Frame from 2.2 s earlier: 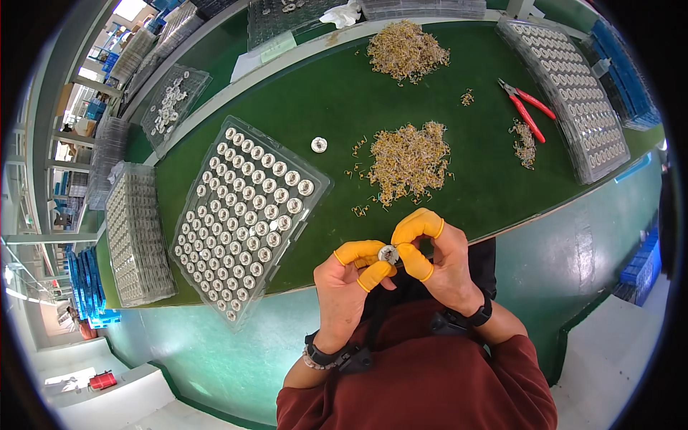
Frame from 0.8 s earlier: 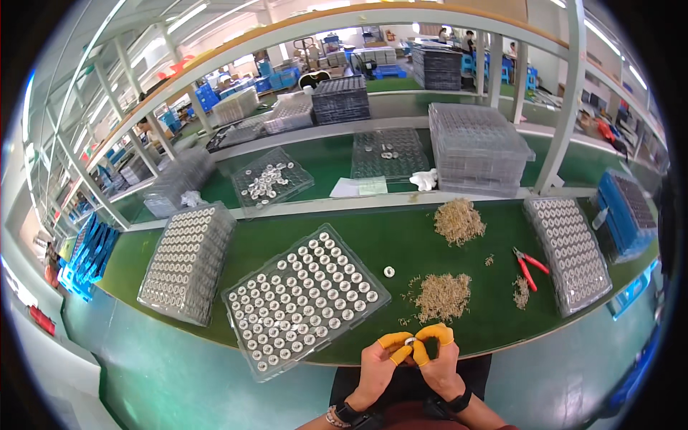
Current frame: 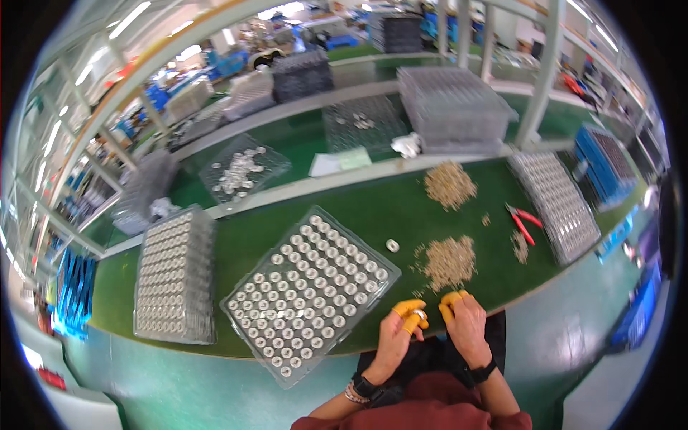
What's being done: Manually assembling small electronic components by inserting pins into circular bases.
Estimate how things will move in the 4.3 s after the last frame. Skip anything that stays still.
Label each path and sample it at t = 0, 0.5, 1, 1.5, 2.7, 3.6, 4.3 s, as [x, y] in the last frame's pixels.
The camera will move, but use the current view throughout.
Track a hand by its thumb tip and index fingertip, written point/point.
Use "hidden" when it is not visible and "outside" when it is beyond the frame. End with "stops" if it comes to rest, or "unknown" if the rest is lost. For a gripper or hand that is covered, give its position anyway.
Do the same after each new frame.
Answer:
white circular base: [420, 315] [407, 311] [407, 310] [432, 311] [442, 328] stops
left hand: [417, 315]/[421, 304] [408, 314]/[410, 303] [407, 314]/[407, 302] [431, 314]/[432, 303] [440, 331]/[439, 322] stops
right hand: [444, 307]/[448, 303] [463, 291]/[467, 284] [453, 282]/[461, 281] [470, 293]/[475, 289] [454, 319]/[452, 311] [452, 323]/[454, 315] [443, 328]/[446, 312]

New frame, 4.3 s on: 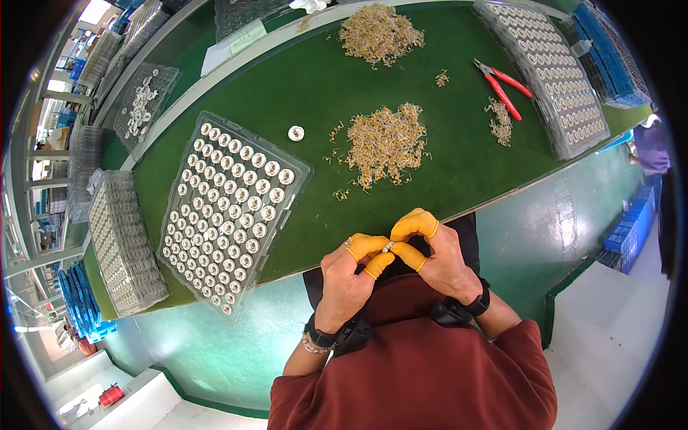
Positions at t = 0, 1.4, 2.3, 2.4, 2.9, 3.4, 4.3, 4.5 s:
white circular base: hidden hidden [347, 228] [358, 228] [380, 238] [379, 239] [316, 237] [310, 239]
left hand: [387, 253]/[384, 242] [197, 210]/[191, 206] [344, 235]/[342, 219] [355, 236]/[355, 218] [378, 245]/[379, 232] [378, 246]/[378, 234] [321, 241]/[321, 223] [315, 239]/[317, 222]
right hand: [392, 249]/[393, 229] [430, 200]/[430, 191] [424, 199]/[425, 191] [424, 198]/[423, 190] [397, 233]/[398, 223] [391, 237]/[394, 226] [353, 210]/[354, 195] [359, 208]/[366, 205]

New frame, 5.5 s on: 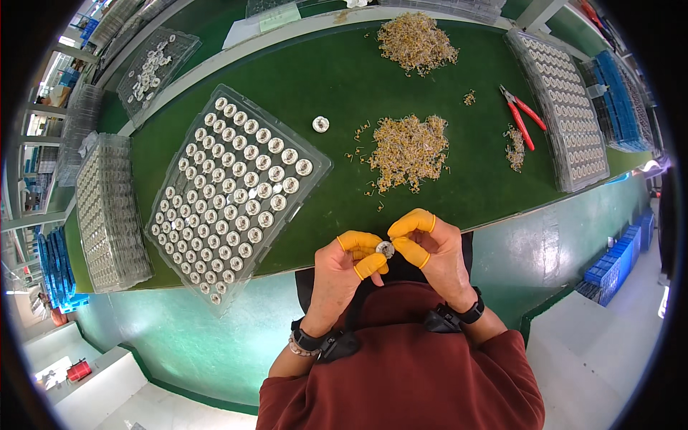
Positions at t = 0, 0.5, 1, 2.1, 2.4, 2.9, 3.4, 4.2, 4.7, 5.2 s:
white circular base: [385, 249] [384, 251] [380, 248] [167, 183] [173, 182] stops
white circular base: hidden hidden hidden hidden hidden [184, 207] [351, 242] [373, 247] [371, 245] [366, 242]
left hand: [382, 255]/[382, 243] [381, 255]/[382, 243] [380, 255]/[377, 244] [175, 176]/[171, 175] [196, 197]/[190, 192] [174, 205]/[169, 200] [346, 247]/[345, 230] [368, 253]/[368, 238] stops
right hand: [397, 241]/[393, 230] [394, 245]/[392, 234] [389, 248]/[392, 235] [398, 209]/[406, 208] [405, 211]/[410, 212] [399, 215]/[397, 207] [388, 226]/[388, 218] [380, 240]/[387, 231] [378, 242]/[385, 233] [376, 242]/[380, 236]

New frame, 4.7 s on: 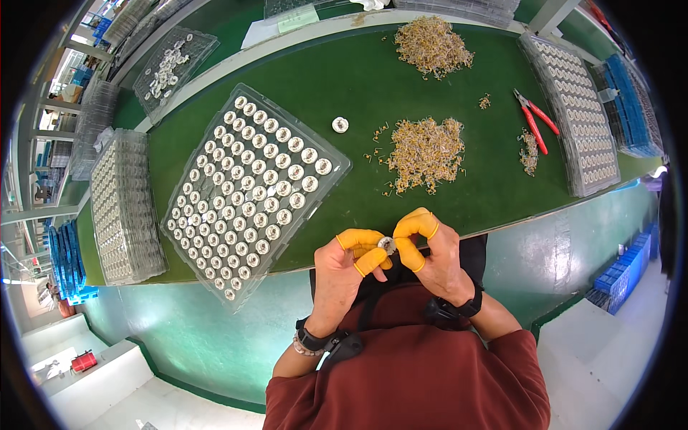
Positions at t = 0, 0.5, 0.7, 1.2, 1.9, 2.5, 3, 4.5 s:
white circular base: [387, 245] [383, 242] [383, 242] [356, 231] [364, 237] [382, 248] [384, 250] hidden
left hand: [382, 250]/[383, 238] [382, 250]/[382, 237] [381, 250]/[379, 236] [353, 234]/[358, 218] [363, 239]/[368, 220] [380, 251]/[379, 240] [381, 256]/[380, 244] [197, 188]/[189, 184]
right hand: [394, 242]/[401, 233] [392, 242]/[396, 236] [389, 242]/[395, 231] [394, 200]/[396, 189] [403, 215]/[399, 206] [394, 245]/[394, 234] [394, 248]/[397, 239] [428, 190]/[428, 169]

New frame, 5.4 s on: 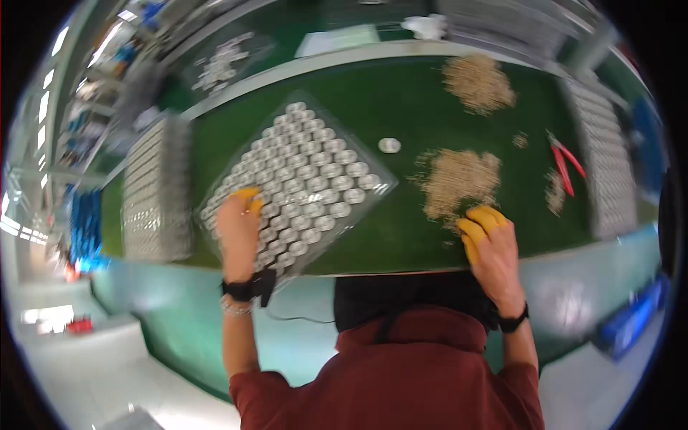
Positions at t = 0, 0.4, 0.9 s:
white circular base: hidden [246, 208] [373, 247]
left hand: [256, 203]/[254, 192] [243, 212]/[238, 204] [367, 249]/[368, 233]
right hand: [467, 241]/[464, 225] [490, 247]/[490, 230] [484, 252]/[481, 237]

